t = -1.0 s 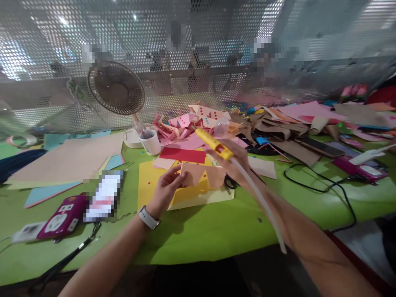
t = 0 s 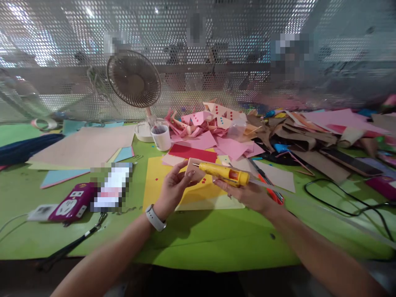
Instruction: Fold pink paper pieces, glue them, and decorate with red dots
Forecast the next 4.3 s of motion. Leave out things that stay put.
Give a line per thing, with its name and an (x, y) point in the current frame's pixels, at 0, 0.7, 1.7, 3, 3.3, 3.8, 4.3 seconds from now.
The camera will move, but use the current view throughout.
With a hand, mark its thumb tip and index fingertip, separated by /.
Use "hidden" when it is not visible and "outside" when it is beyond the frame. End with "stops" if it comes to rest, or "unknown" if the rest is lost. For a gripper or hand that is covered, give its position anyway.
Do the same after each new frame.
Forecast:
pale pink notched paper strip: (201, 167) (202, 166) (202, 166) (198, 157) (186, 146) (185, 146) (183, 148)
yellow hot glue gun: (223, 173) (221, 175) (220, 178) (288, 164) (283, 167) (285, 172) (285, 172)
metal tweezers: hidden hidden hidden (239, 183) (239, 183) (232, 181) (250, 161)
left hand: (196, 171)/(191, 162) (196, 172)/(192, 162) (195, 172)/(192, 162) (185, 161)/(181, 153) (174, 153)/(168, 148) (169, 153)/(164, 147) (170, 154)/(166, 148)
right hand: (215, 182)/(212, 177) (217, 184)/(212, 177) (221, 186)/(214, 180) (289, 174)/(287, 158) (291, 176)/(287, 162) (232, 192)/(239, 197) (261, 147)/(264, 149)

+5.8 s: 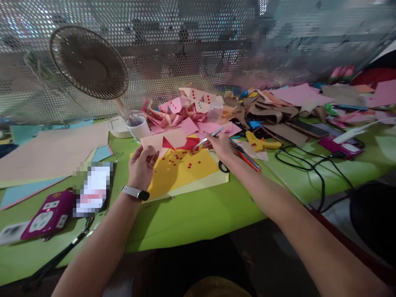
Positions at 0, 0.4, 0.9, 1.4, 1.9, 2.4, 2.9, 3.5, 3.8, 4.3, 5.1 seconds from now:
metal tweezers: (209, 138) (208, 138) (203, 140) (202, 140) (204, 141) (203, 143) (202, 145) (205, 141) stops
right hand: (203, 132)/(206, 140) (202, 131)/(204, 140) (196, 138)/(200, 142) (196, 139)/(200, 144) (193, 140)/(199, 146) (192, 143)/(196, 149) (190, 146)/(195, 150) (192, 143)/(196, 148) (192, 143)/(196, 147) (195, 140)/(198, 147) (195, 139)/(197, 147)

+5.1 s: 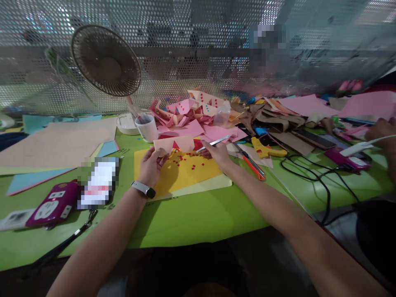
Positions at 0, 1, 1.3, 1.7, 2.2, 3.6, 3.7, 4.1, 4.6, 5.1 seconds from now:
pale pink notched paper strip: (174, 143) (175, 143) (173, 142) (189, 151) (195, 156) (197, 157) (197, 157) (197, 158) (197, 159) (200, 160)
metal tweezers: (212, 144) (212, 144) (213, 142) (213, 143) (214, 143) (215, 142) (215, 142) (215, 142) (215, 142) (223, 141)
left hand: (162, 149)/(159, 147) (163, 149)/(160, 147) (163, 149)/(159, 147) (182, 156)/(177, 151) (189, 161)/(186, 154) (190, 161)/(188, 154) (189, 161)/(188, 155) (190, 162)/(188, 156) (188, 159)/(187, 156) (187, 158)/(187, 158)
right hand: (202, 141)/(203, 149) (200, 141)/(202, 149) (202, 138)/(204, 147) (202, 136)/(202, 145) (201, 137)/(202, 146) (201, 139)/(203, 146) (201, 139)/(203, 146) (201, 139)/(202, 147) (201, 139)/(202, 147) (206, 136)/(200, 138)

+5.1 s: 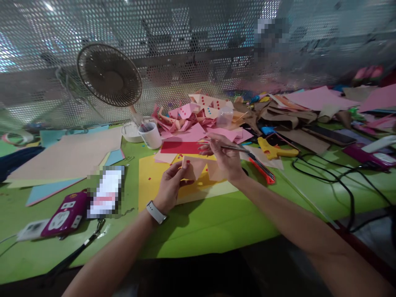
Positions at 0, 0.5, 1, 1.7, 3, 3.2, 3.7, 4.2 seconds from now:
pale pink notched paper strip: (203, 166) (194, 166) (194, 169) (199, 163) (169, 140) (168, 139) (169, 139) (170, 141)
metal tweezers: (225, 146) (210, 164) (211, 166) (227, 154) (225, 174) (225, 174) (225, 174) (226, 171)
small red paper dot: (188, 163) hidden hidden (185, 159) (153, 146) stops
left hand: (190, 165)/(190, 164) (188, 164)/(189, 163) (187, 164)/(190, 166) (187, 165)/(185, 160) (158, 150)/(155, 150) stops
right hand: (207, 142)/(202, 143) (194, 161)/(190, 159) (194, 163)/(190, 162) (207, 149)/(203, 158) (245, 141)/(237, 134) (258, 153)/(258, 155) (255, 163)/(257, 167) (222, 168)/(225, 170)

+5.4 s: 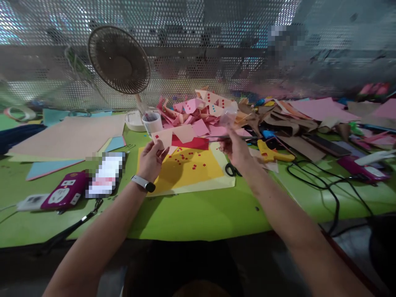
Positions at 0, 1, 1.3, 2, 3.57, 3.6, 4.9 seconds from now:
pale pink notched paper strip: (173, 134) (175, 137) (175, 137) (176, 139) (178, 138) (178, 138) (184, 141)
yellow hot glue gun: (271, 153) (271, 153) (271, 153) (271, 153) (271, 153) (271, 153) (323, 127)
metal tweezers: (217, 138) (213, 148) (212, 150) (211, 150) (219, 155) (219, 155) (221, 181)
small red paper dot: (157, 137) (160, 139) (160, 139) (161, 139) (163, 140) (162, 139) (168, 140)
left hand: (161, 141)/(157, 142) (165, 143)/(161, 145) (165, 143)/(162, 144) (165, 144)/(161, 145) (166, 144)/(162, 145) (166, 144)/(162, 145) (172, 146)/(168, 145)
right hand: (223, 128)/(221, 137) (199, 148)/(200, 146) (198, 151)/(199, 150) (199, 152)/(199, 151) (206, 156)/(207, 155) (206, 160)/(207, 159) (291, 137)/(282, 132)

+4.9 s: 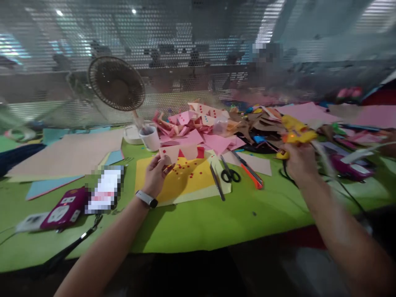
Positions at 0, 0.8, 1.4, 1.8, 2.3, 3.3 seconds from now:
pale pink notched paper strip: (179, 152) (186, 153) stops
yellow hot glue gun: (298, 133) (198, 163) stops
small red paper dot: (164, 152) (173, 153) stops
left hand: (168, 158)/(165, 157) (176, 161)/(175, 156) stops
right hand: (276, 142)/(268, 137) (197, 172)/(195, 172) stops

